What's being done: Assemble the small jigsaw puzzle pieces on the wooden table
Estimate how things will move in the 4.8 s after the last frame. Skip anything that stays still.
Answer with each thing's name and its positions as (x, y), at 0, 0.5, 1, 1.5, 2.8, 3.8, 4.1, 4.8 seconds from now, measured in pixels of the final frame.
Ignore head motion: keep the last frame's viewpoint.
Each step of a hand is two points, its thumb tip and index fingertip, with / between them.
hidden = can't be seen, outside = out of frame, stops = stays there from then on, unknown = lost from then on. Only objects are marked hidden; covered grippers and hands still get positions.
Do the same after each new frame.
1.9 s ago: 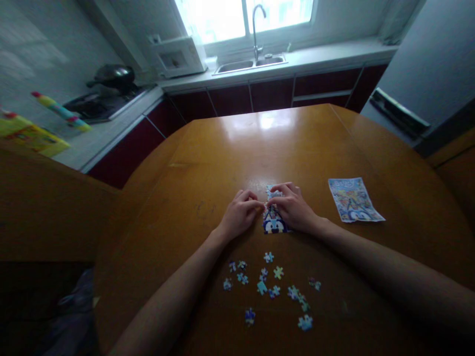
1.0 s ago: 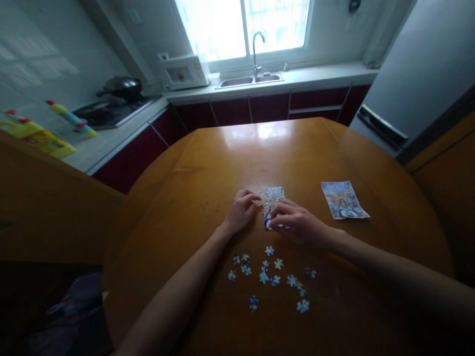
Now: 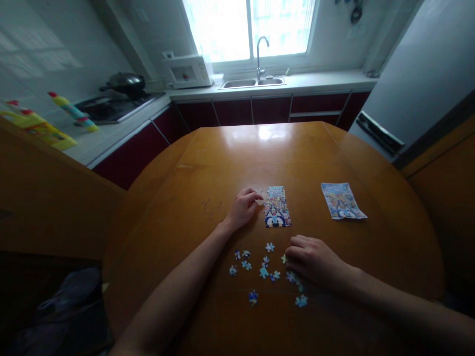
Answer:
yellow-green puzzle piece: (284, 259) (286, 259) (279, 229) (267, 201) stops
right hand: (287, 263)/(292, 265) (292, 257)/(286, 260) (285, 230)/(282, 231) (271, 198)/(269, 198) (279, 193)/(269, 193) (273, 199)/(267, 202) (280, 192)/(270, 193) (273, 199)/(267, 201)

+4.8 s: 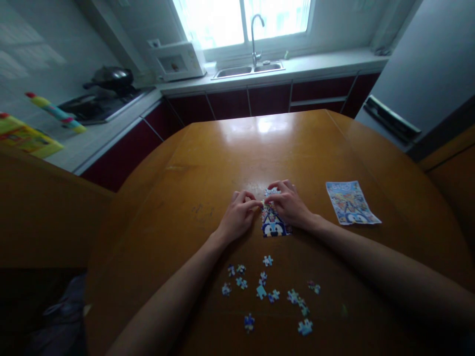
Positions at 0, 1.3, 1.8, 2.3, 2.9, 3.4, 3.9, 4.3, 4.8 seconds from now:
large light blue puzzle piece: (305, 326) (305, 326) (305, 326) (305, 326) (304, 326) (289, 316) stops
small blue puzzle piece: (241, 283) (241, 283) (241, 283) (241, 283) (241, 283) (241, 283) (243, 278) (260, 222) (263, 199)
left hand: (252, 208)/(263, 207) (246, 206)/(258, 194) (253, 204)/(259, 201) (257, 203)/(259, 202) (257, 204)/(259, 204) (259, 204)/(260, 204) (254, 203)/(259, 203) (251, 202)/(257, 200) (251, 206)/(260, 197)
right hand: (272, 202)/(264, 206) (282, 192)/(272, 192) (284, 189)/(275, 190) (294, 241)/(286, 243) (312, 330)/(315, 343) (273, 302)/(272, 308) (246, 281)/(252, 281) (263, 225)/(263, 227) (266, 199)/(266, 200)

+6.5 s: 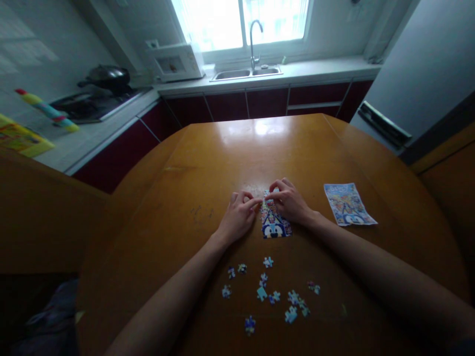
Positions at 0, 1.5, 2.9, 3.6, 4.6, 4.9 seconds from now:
pale blue and white puzzle piece: (268, 262) (268, 262) (273, 262) (273, 257) (278, 257) (278, 256)
right hand: (272, 200)/(264, 203) (290, 179)/(281, 182) (278, 260)/(276, 266) (277, 258)/(277, 262) (283, 248)/(277, 256) (282, 261)/(287, 262)

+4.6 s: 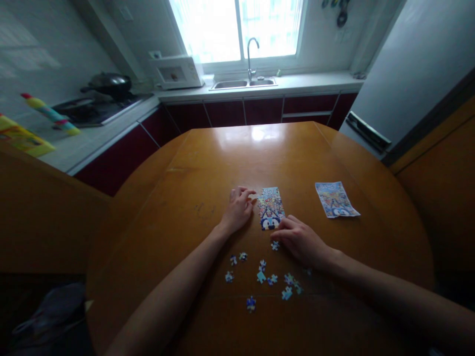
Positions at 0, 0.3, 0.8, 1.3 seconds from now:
pale blue and white puzzle piece: (275, 245) (275, 245) (275, 243) (275, 222)
right hand: (280, 237)/(274, 244) (278, 249)/(283, 249) (279, 245)/(279, 247) (275, 222)/(274, 222)

